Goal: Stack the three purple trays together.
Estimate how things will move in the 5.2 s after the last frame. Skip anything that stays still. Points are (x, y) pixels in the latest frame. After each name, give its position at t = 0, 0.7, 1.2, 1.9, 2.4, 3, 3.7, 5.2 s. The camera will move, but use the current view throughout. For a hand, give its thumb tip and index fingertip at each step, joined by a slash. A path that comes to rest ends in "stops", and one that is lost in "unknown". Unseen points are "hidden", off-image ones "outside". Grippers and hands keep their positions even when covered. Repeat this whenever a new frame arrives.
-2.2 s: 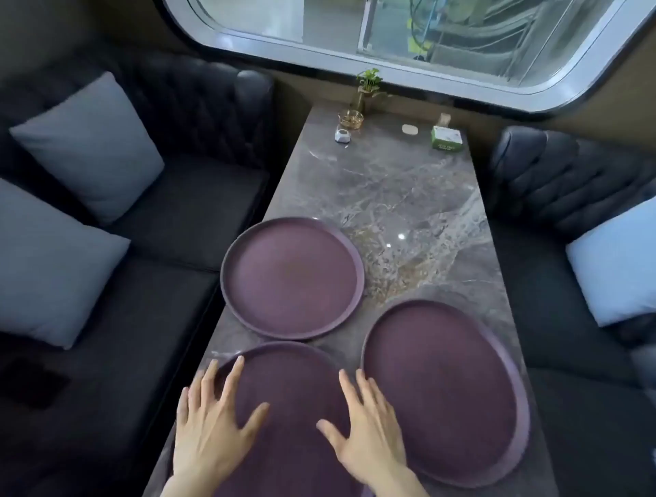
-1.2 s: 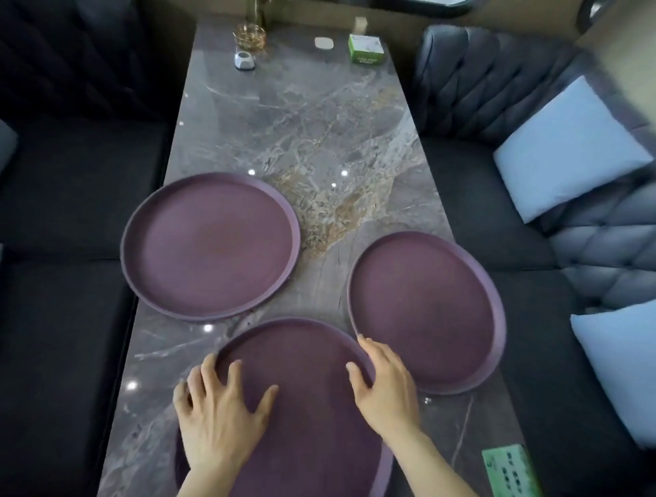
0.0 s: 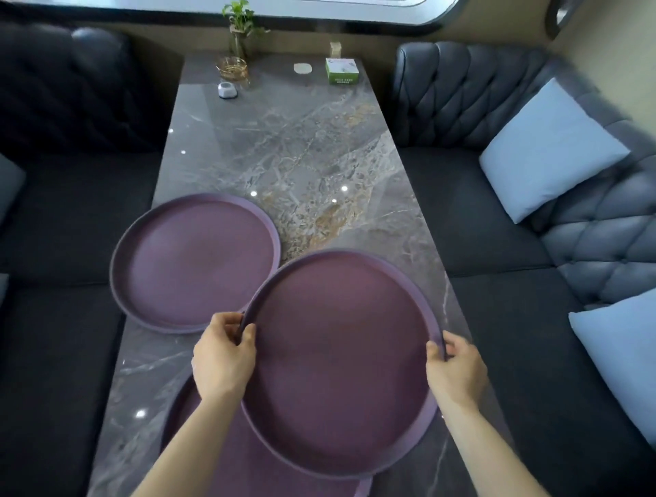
round purple tray: (341, 363) (291, 431) (293, 426) (298, 394) (298, 394) (298, 394) hidden hidden
round purple tray: (195, 262) (195, 262) (195, 262) (195, 262) (195, 262) (196, 285) (254, 433) (256, 462)
left hand: (249, 324)/(241, 321) (192, 430)/(161, 403) (202, 464)/(176, 408) (121, 313)/(107, 319) (124, 257)/(92, 266) (115, 265)/(91, 264) (185, 415)/(161, 386) (204, 467)/(177, 424)
right hand: (432, 344)/(441, 336) (349, 434)/(382, 413) (344, 446)/(376, 417) (296, 310)/(302, 314) (252, 231)/(287, 221) (262, 232)/(282, 243) (334, 416)/(356, 409) (314, 452)/(365, 432)

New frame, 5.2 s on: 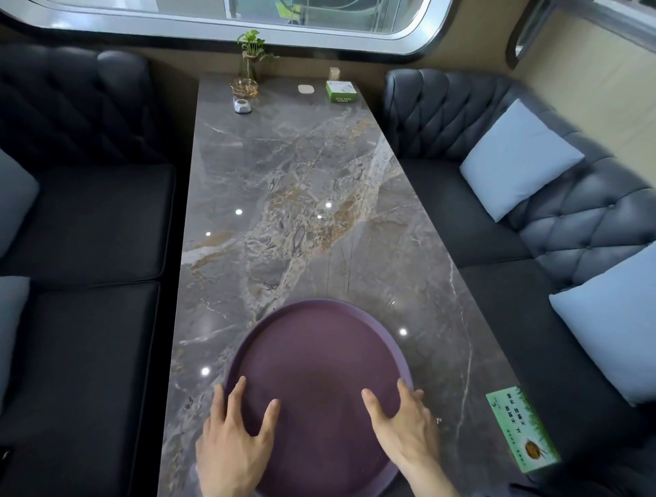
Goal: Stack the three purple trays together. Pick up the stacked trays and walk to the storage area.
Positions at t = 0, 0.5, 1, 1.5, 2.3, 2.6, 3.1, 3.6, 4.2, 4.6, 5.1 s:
round purple tray: (319, 400) (320, 391) (307, 335) (270, 179) (525, 148) outside outside hidden hidden hidden hidden
left hand: (278, 403)/(245, 375) (259, 377)/(212, 378) (224, 311)/(198, 321) (111, 105)/(55, 82) (394, 59)/outside outside outside unknown
right hand: (367, 388)/(402, 377) (377, 390)/(429, 387) (389, 305)/(409, 303) (382, 128)/(438, 105) outside outside unknown

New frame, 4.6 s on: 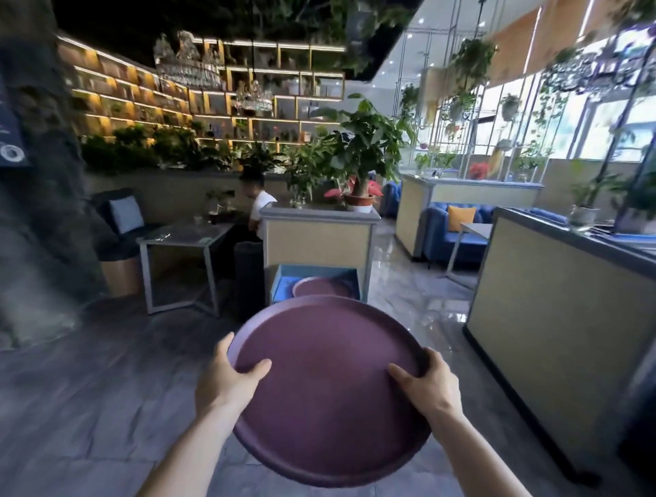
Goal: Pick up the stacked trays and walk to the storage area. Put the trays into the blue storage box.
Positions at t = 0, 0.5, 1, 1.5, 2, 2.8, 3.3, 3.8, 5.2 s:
round purple tray: (329, 389) (345, 342) (322, 289) (320, 275) (323, 277) (322, 288) stops
left hand: (269, 358)/(230, 333) (304, 319)/(275, 303) (292, 275)/(274, 267) (298, 264)/(283, 258) (306, 272)/(290, 276) (305, 287)/(293, 287) (305, 287)/(291, 286) (306, 288)/(292, 287) (321, 292)/(311, 281)
right hand: (388, 366)/(417, 351) (387, 326)/(411, 319) (350, 278)/(370, 275) (342, 270)/(357, 271) (341, 272)/(354, 275) (341, 286)/(354, 285) (340, 288)/(353, 286) (340, 289)/(350, 287) (328, 294)/(335, 281)

